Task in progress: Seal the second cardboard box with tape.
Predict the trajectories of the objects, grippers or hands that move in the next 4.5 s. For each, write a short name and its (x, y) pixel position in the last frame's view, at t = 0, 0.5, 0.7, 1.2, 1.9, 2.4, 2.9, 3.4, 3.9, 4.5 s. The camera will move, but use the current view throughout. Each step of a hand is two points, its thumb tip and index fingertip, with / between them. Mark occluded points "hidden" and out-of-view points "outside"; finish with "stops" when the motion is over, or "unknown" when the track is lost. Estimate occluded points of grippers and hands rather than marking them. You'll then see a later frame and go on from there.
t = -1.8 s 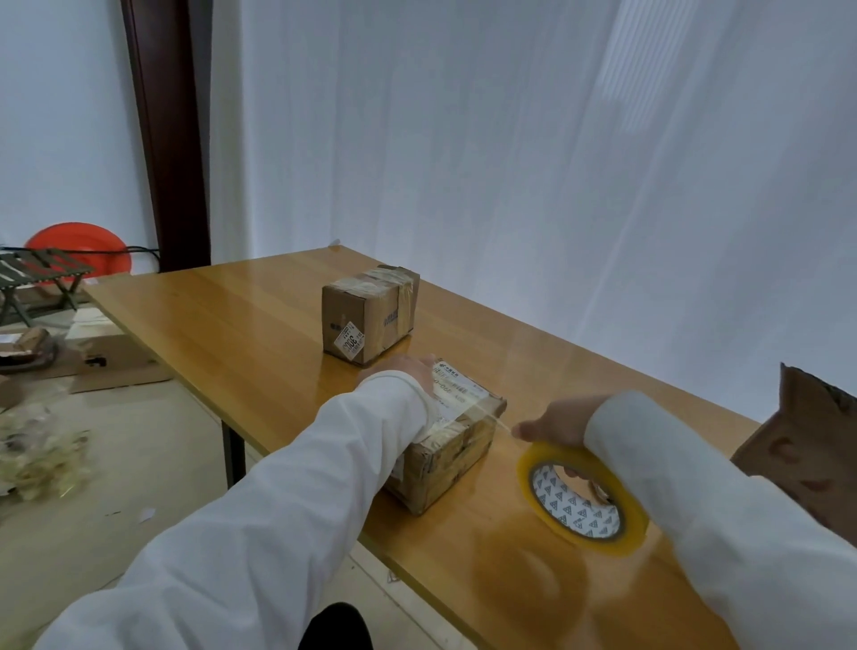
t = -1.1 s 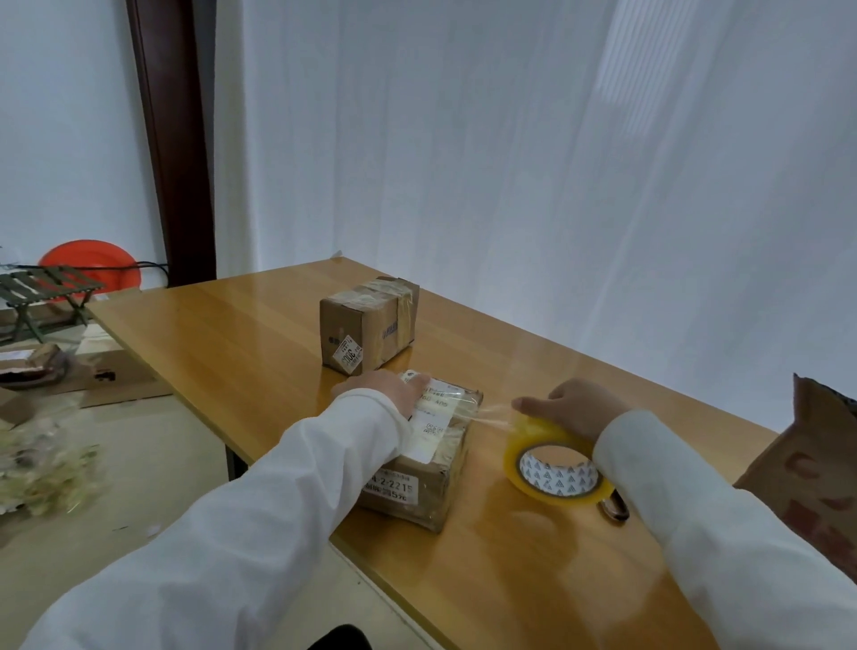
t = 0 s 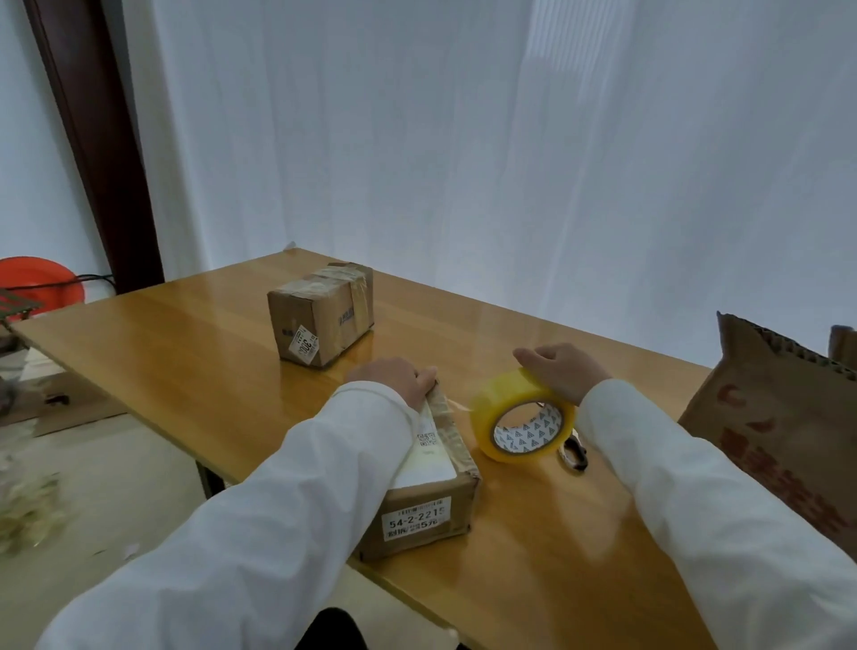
small cardboard box with white 54-2-2215 label: (422, 480) (448, 491) (448, 491) (448, 491) (448, 491) (448, 491) (448, 491) (448, 491) (458, 491) (434, 430)
roll of yellowish packing tape: (522, 417) (512, 415) (512, 415) (535, 417) (536, 416) (540, 416) (543, 400) (548, 396) stops
black-handled scissors: (573, 450) (575, 438) (576, 432) (588, 442) (589, 386) (556, 413) (528, 436) (529, 436) (616, 311) (595, 359)
left hand: (430, 364)/(411, 396) (422, 362)/(402, 399) (441, 362)/(427, 385) (520, 411)/(524, 358) (532, 394)/(502, 322) (490, 353)/(487, 330) (474, 333)/(455, 313) (443, 332)/(430, 312) (483, 389)/(445, 381) (432, 334)/(429, 313)
right hand: (517, 349)/(535, 381) (568, 443)/(590, 445) (570, 439)/(590, 445) (582, 441)/(603, 420) (604, 375)/(561, 396) unknown

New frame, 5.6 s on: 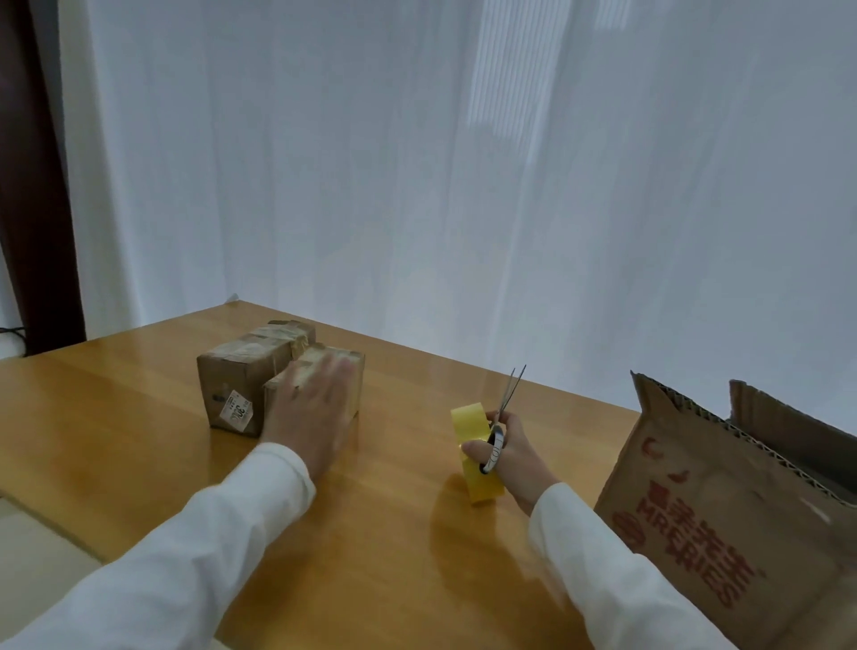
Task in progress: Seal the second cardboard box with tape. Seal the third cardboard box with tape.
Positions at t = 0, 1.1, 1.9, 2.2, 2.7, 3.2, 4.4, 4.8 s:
roll of yellowish packing tape: (475, 452) (471, 454) (393, 486) (382, 480) (384, 496) (408, 493) (528, 447) (540, 459)
black-handled scissors: (498, 423) (481, 427) (502, 444) (513, 460) (508, 473) (504, 485) stops
left hand: (346, 410)/(353, 354) (448, 438)/(437, 447) (406, 395)/(396, 394) (377, 390)/(372, 390) (390, 408)/(382, 424) (386, 400)/(382, 428) (337, 404)/(318, 366) (347, 411)/(318, 355)
right hand: (459, 442)/(477, 414) (451, 450)/(454, 442) (475, 444)/(487, 449) (511, 465)/(529, 454) (508, 496)/(524, 473) (412, 445)/(410, 468) (485, 454)/(508, 434) (585, 302)/(597, 293)

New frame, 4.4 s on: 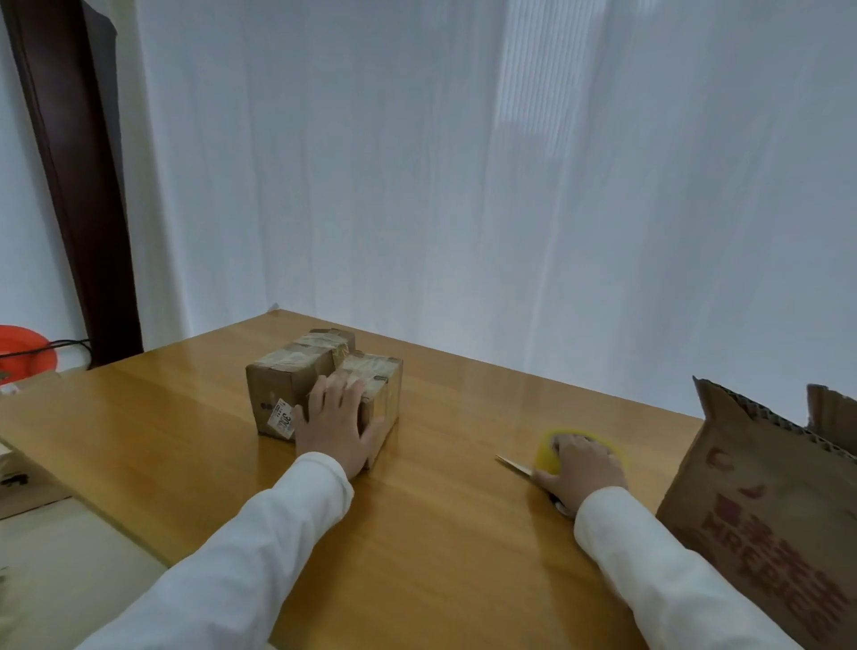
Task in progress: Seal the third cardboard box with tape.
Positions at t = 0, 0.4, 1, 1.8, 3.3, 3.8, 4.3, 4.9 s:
roll of yellowish packing tape: (578, 456) (595, 469) (595, 469) (595, 469) (632, 526) (633, 522) (632, 525) (642, 539)
open cardboard box with red print: (770, 516) (770, 516) (812, 494) (403, 433) (453, 419) stops
left hand: (381, 411)/(361, 373) (391, 418)/(361, 363) (543, 417)/(515, 374) (392, 346)/(355, 358) (582, 473)/(579, 478) (582, 472)/(581, 484) (549, 465)/(559, 485) (596, 454)/(599, 470)
right hand: (532, 462)/(555, 441) (643, 304)/(654, 294) (838, 393)/(856, 405) (515, 310)/(498, 340) (654, 513)/(636, 513) (648, 487)/(624, 488) (641, 486)/(634, 504) (626, 475)/(605, 453)

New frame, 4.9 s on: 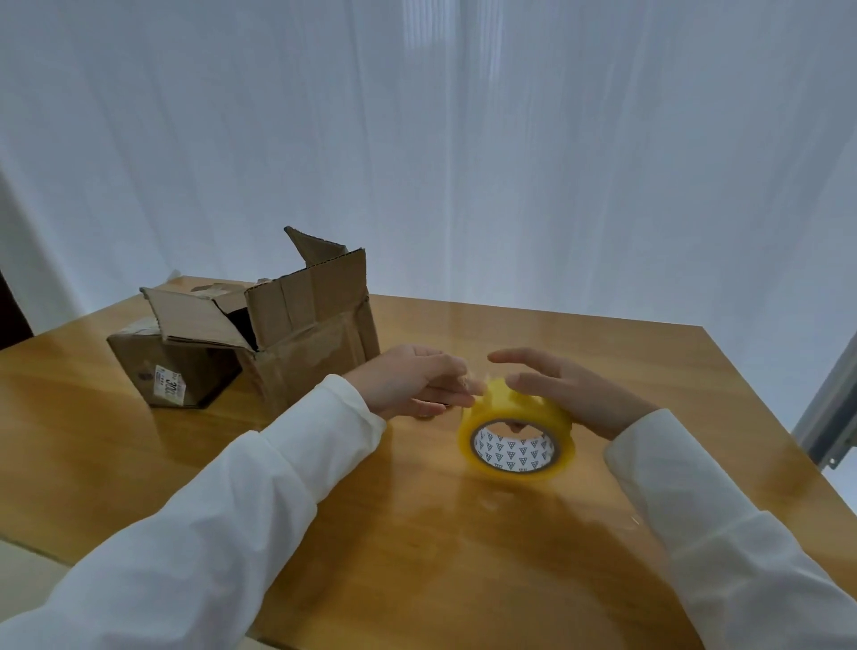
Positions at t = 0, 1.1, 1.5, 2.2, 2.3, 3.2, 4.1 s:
roll of yellowish packing tape: (516, 433) (470, 428) (426, 435) (376, 460) (378, 456) (408, 452) (402, 458)
black-handled scissors: (397, 382) (397, 382) (397, 382) (442, 393) (455, 378) (454, 399) (521, 421)
left hand: (468, 362)/(469, 377) (430, 343)/(430, 359) (418, 342)/(403, 355) (396, 354)/(383, 359) (397, 352)/(384, 357) (419, 350)/(410, 351) (348, 330)/(402, 350)
right hand: (498, 377)/(484, 361) (459, 370)/(452, 376) (460, 364)/(453, 382) (454, 395)/(467, 392) (477, 387)/(483, 387) (480, 430)/(497, 395) (540, 428)/(553, 432)

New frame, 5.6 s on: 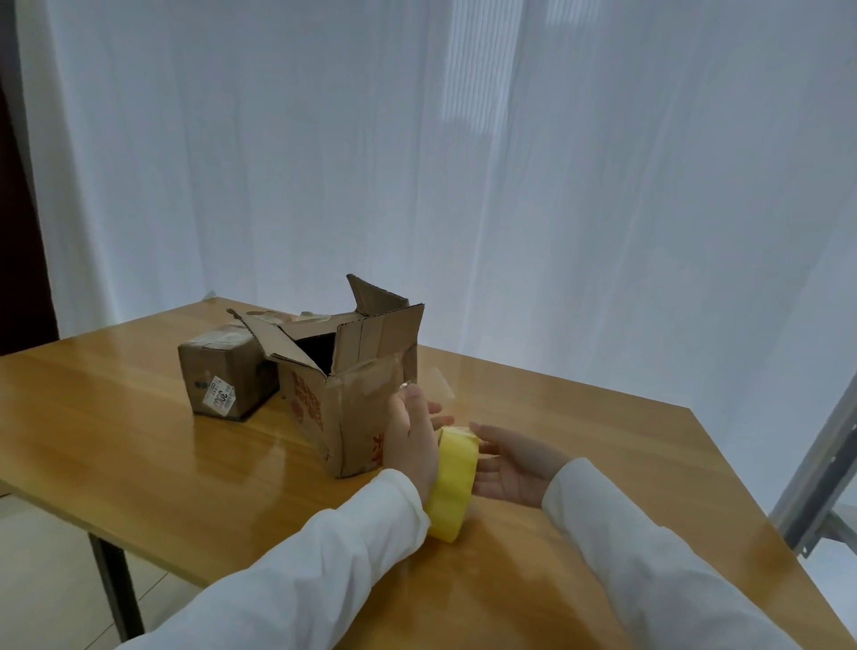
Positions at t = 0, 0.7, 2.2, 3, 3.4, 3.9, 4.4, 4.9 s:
roll of yellowish packing tape: (453, 482) (545, 468) (522, 481) stops
open cardboard box with red print: (355, 386) (355, 386) (359, 389) (367, 398) (365, 394) (373, 395) (378, 395) (380, 397)
left hand: (409, 381)/(424, 385) (446, 378)/(433, 363) (351, 333)/(349, 339) (369, 326)/(368, 342) (358, 293)/(335, 350) (374, 351)/(365, 362) (379, 358)/(363, 369) (385, 371)/(366, 379)
right hand: (459, 430)/(456, 449) (521, 414)/(539, 428) (409, 359)/(404, 358) (361, 369)/(365, 362) (370, 353)/(371, 345) (381, 343)/(386, 336) (364, 338)/(375, 325) (369, 351)/(392, 353)

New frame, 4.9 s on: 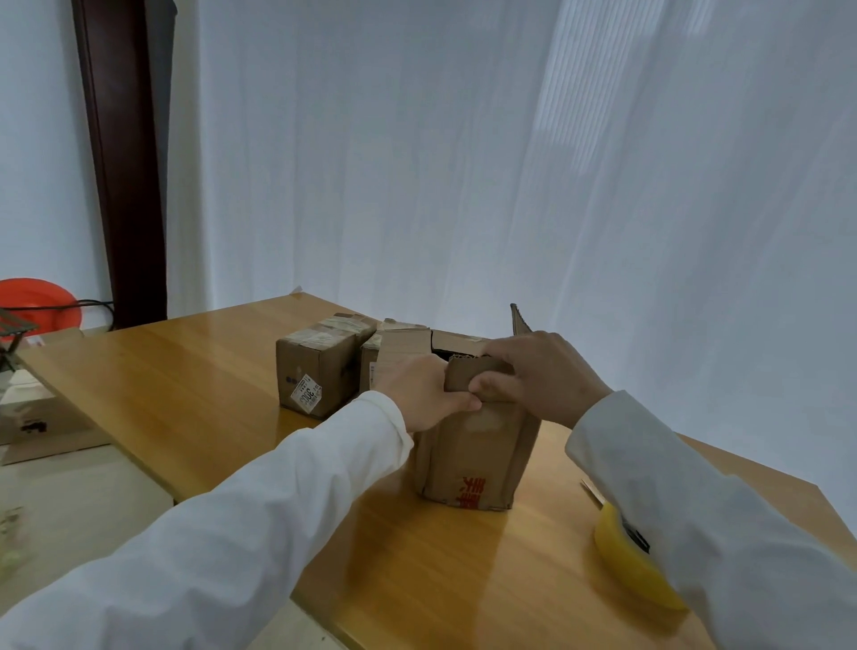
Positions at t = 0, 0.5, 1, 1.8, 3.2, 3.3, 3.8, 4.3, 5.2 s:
roll of yellowish packing tape: (635, 558) (635, 558) (635, 558) (635, 558) (697, 521) (689, 519) (690, 518) (688, 530) (719, 550)
open cardboard box with red print: (469, 422) (471, 423) (474, 424) (476, 423) (478, 387) stops
left hand: (480, 397)/(458, 402) (487, 389)/(449, 403) (485, 388)/(454, 402) (488, 390)/(465, 399) (625, 507)/(625, 480) (624, 508)/(625, 483) (626, 500)/(621, 503) (621, 483)/(611, 484) (611, 486)/(609, 503)
right hand: (470, 375)/(493, 380) (464, 380)/(487, 383) (468, 361)/(469, 364) (494, 374)/(510, 379) (663, 542)/(663, 543) (662, 542)/(661, 539) (659, 539)/(659, 535) (674, 532)/(672, 538) (757, 516)/(734, 562)

